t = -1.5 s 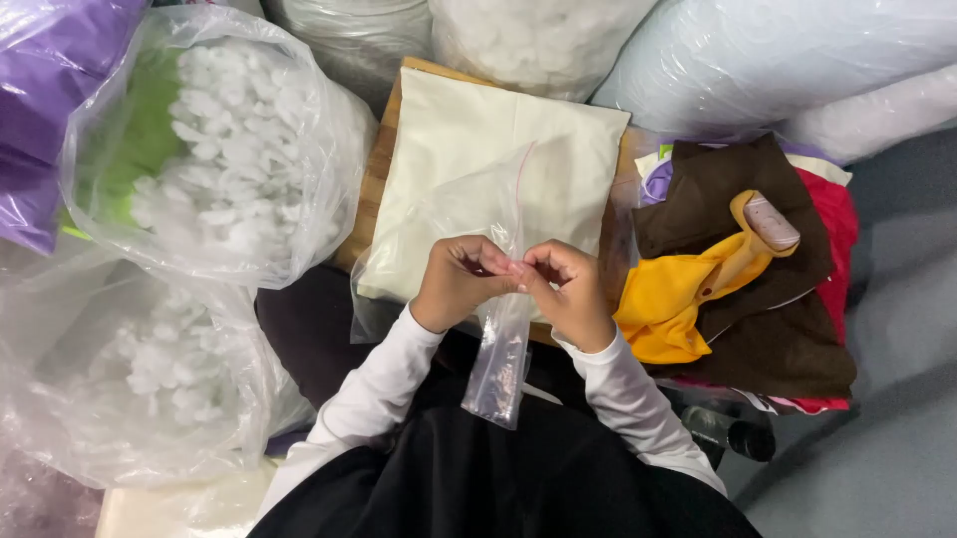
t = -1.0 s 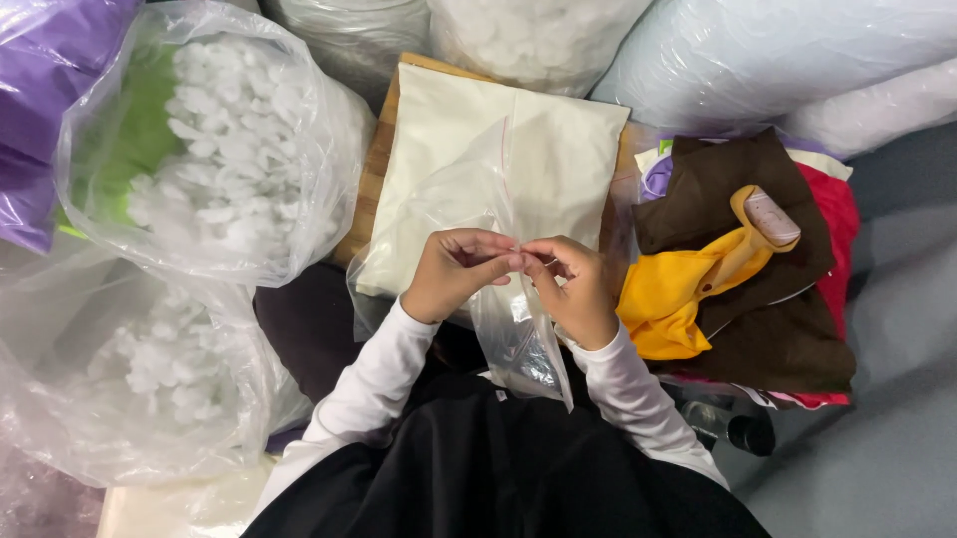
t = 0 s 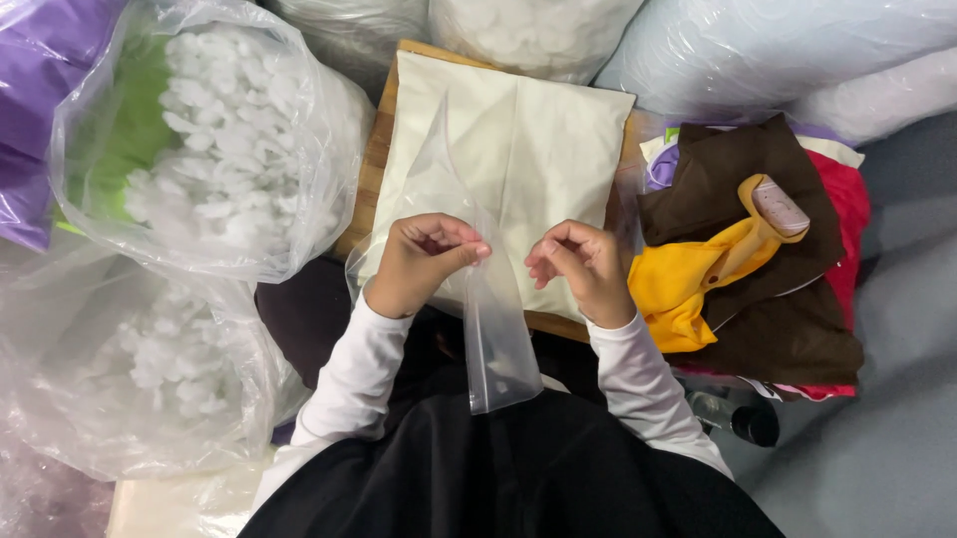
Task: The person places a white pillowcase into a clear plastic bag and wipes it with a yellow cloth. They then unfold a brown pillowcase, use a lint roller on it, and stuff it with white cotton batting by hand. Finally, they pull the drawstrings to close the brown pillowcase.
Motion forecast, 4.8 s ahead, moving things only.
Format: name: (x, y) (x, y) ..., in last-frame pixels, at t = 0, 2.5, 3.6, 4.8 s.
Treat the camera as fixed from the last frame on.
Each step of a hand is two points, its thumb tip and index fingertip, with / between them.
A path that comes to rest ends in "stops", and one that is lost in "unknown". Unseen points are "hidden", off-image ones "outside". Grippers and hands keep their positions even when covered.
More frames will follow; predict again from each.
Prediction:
cream white pillow: (498, 176) (826, 298) (517, 275) (544, 243)
clear plastic zip bag: (456, 257) (576, 109) (415, 158) (558, 176)
left hand: (487, 253)/(477, 238) (529, 31)/(563, 5) (500, 234)/(510, 158) (482, 243)/(444, 206)
right hand: (544, 241)/(539, 254) (918, 366)/outside (532, 252)/(520, 230) (573, 266)/(576, 219)

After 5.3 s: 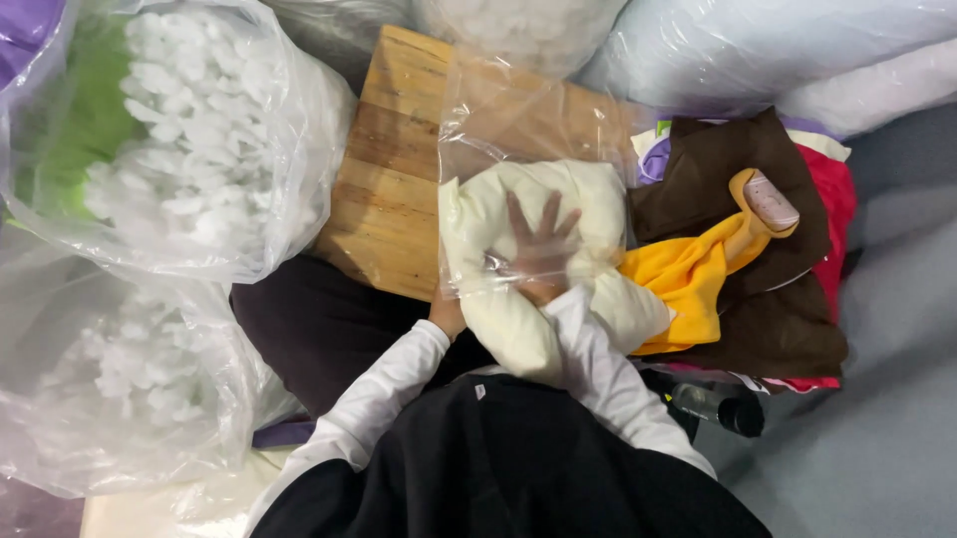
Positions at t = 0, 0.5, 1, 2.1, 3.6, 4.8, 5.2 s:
cream white pillow: (538, 257) (507, 233) (492, 192) (479, 136) (491, 150) (511, 175) (521, 171)
clear plastic zip bag: (535, 172) (503, 187) (480, 143) (480, 139) (510, 161) (512, 197) (520, 191)
left hand: (486, 277)/(486, 267) (447, 308)/(412, 264) (549, 201)/(564, 191) (413, 294)/(432, 253) (624, 338)/(597, 338) (450, 255)/(416, 239) (430, 203)/(429, 199)
right hand: (482, 247)/(507, 193) (471, 241)/(476, 202) (486, 190)/(512, 146) (434, 168)/(456, 120) (488, 136)/(525, 73) (518, 254)/(537, 213) (470, 248)/(452, 229)

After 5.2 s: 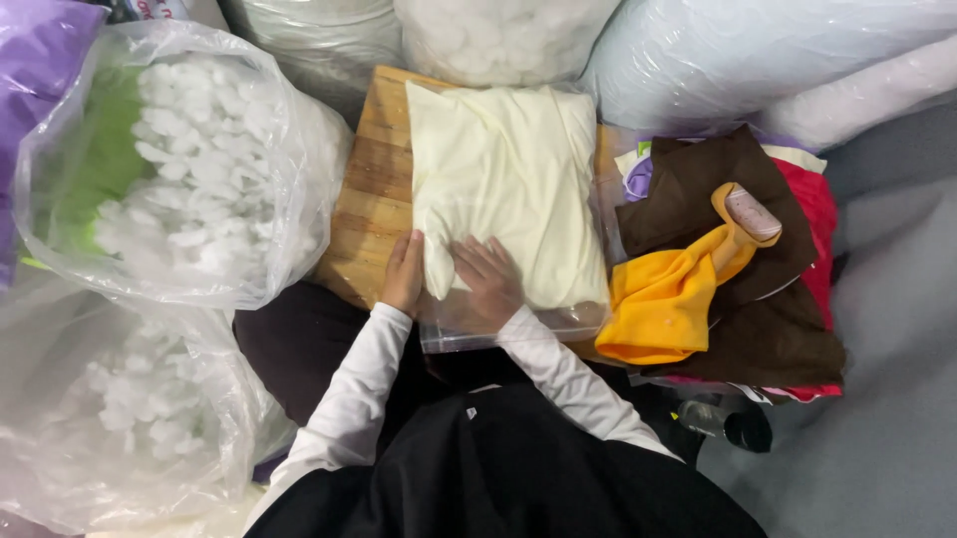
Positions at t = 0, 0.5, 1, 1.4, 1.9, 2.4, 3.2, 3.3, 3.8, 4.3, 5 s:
clear plastic zip bag: (505, 214) (525, 211) (506, 195) (510, 185) (507, 189) (500, 194) (500, 194) (500, 194) (500, 194) (500, 194) (491, 201)
yellow cloth: (665, 299) (665, 299) (665, 299) (665, 299) (665, 299) (672, 290) (726, 297) (697, 284) (575, 297) (523, 233) (498, 221)
left hand: (421, 227)/(421, 224) (489, 253)/(433, 203) (469, 204)/(439, 147) (511, 182)/(496, 138) (508, 182)/(487, 140) (582, 266)/(593, 250) (568, 257)/(584, 255) (531, 242)/(543, 259) (398, 236)/(418, 259) (530, 285)/(558, 237) (466, 260)/(439, 223)
right hand: (462, 269)/(444, 251) (530, 283)/(544, 245) (523, 302)/(517, 266) (514, 196)/(530, 158) (522, 198)/(529, 170) (707, 272)/(715, 280) (947, 321)/(913, 268) (897, 319)/(886, 285) (769, 286)/(776, 269) (535, 286)/(560, 231) (461, 252)/(466, 201)

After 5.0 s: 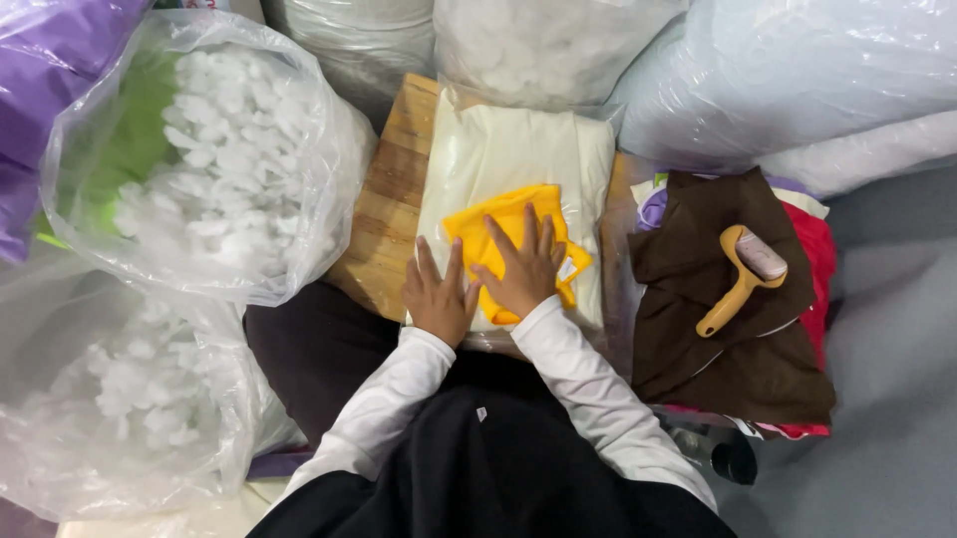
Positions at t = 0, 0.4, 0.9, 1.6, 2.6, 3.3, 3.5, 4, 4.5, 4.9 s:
cream white pillow: (511, 217) (515, 213) (509, 210) (515, 214) (527, 208) (490, 194) (494, 205) (507, 225) (514, 239) (520, 239)
clear plastic zip bag: (511, 223) (515, 219) (509, 217) (515, 220) (526, 215) (488, 211) (489, 216) (507, 237) (514, 248) (520, 245)
yellow cloth: (516, 242) (561, 204) (595, 138) (598, 140) (491, 297) (575, 302) (652, 279) (494, 274) (602, 183) (446, 207)
left hand: (481, 277)/(459, 239) (505, 301)/(450, 242) (503, 295)/(446, 240) (502, 297)/(449, 242) (493, 299)/(447, 245) (485, 281)/(447, 218) (572, 305)/(585, 245) (453, 241)/(411, 216) (456, 240)/(437, 209) (454, 246)/(440, 228)
right hand: (476, 268)/(486, 220) (569, 205)/(564, 174) (595, 146)/(603, 123) (609, 121)/(620, 131) (507, 291)/(484, 278) (597, 286)/(596, 269) (681, 278)/(685, 262) (491, 299)/(501, 263) (590, 194)/(597, 174) (449, 225)/(428, 210)

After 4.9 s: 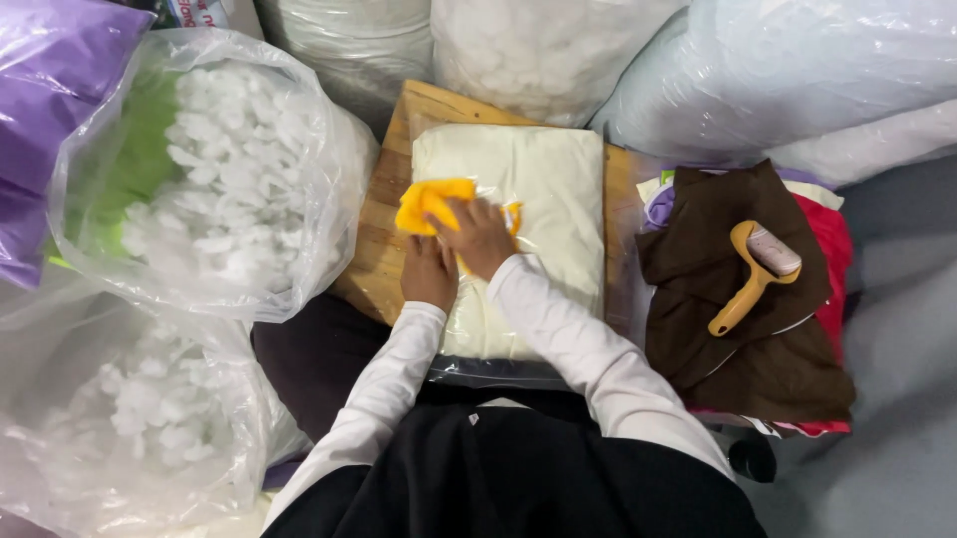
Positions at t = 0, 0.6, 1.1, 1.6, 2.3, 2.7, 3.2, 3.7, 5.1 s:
cream white pillow: (516, 239) (511, 235) (500, 243) (491, 248) outside outside outside outside hidden
clear plastic zip bag: (516, 245) (511, 243) (501, 250) (493, 254) outside outside outside outside hidden
yellow cloth: (441, 209) (465, 258) (591, 245) (613, 253) (509, 311) stops
lint roller with orange handle: (757, 273) (757, 273) (757, 273) (757, 273) (757, 273) (757, 273) (757, 273) (757, 273) (790, 257)
brown pillowcase: (728, 257) (728, 257) (728, 257) (728, 257) (728, 257) (728, 257) (728, 257) (728, 257) (523, 246)
left hand: (450, 249)/(436, 231) (449, 253)/(437, 233) (440, 242)/(417, 223) (463, 251)/(436, 248) outside outside outside (132, 415)/(38, 443) (387, 181)/(377, 176)
right hand: (444, 227)/(423, 213) (473, 279)/(454, 253) (586, 260)/(589, 234) (607, 265)/(616, 244) (262, 531)/(190, 438) outside outside (491, 314)/(483, 293) (712, 284)/(750, 259)

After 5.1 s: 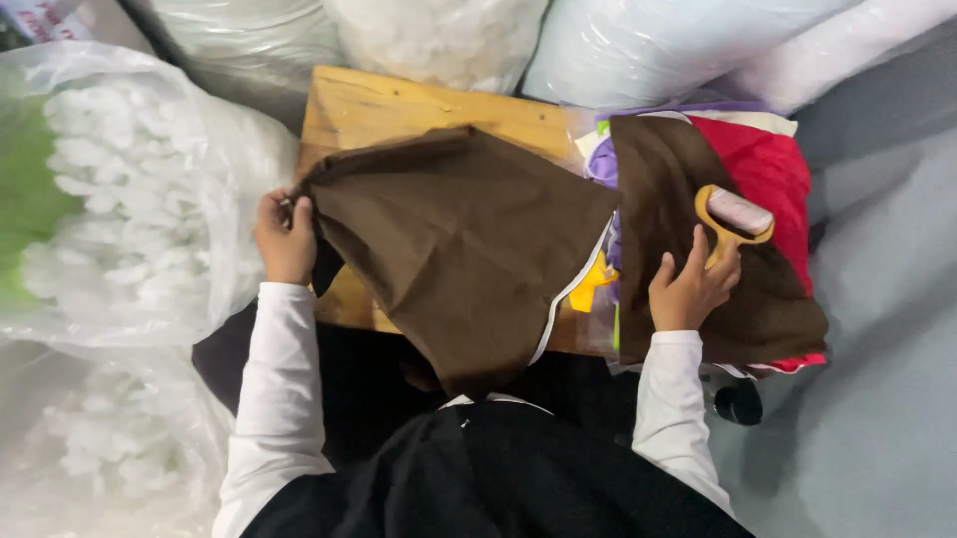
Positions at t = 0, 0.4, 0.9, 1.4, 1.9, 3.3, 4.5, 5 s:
yellow cloth: (592, 281) (592, 281) (709, 227) (688, 227) stops
lint roller with orange handle: (728, 232) (679, 280) (679, 280) (679, 280) (679, 280) (704, 276) (473, 250) (407, 162)
brown pillowcase: (464, 247) (443, 232) (435, 218) (433, 221) (513, 330) (451, 213) stops
left hand: (305, 200)/(293, 195) (309, 183)/(325, 174) (465, 320)/(442, 259) (407, 307)/(359, 259) (320, 342)/(319, 325) (374, 256)/(348, 230) (331, 241)/(284, 230) (337, 244)/(302, 219)
right hand: (665, 257)/(699, 228) (542, 258)/(574, 220) (702, 246)/(742, 232) (531, 231)/(560, 191) (676, 291)/(665, 283) (684, 280)/(736, 246) (508, 284)/(497, 256) (428, 179)/(424, 160)

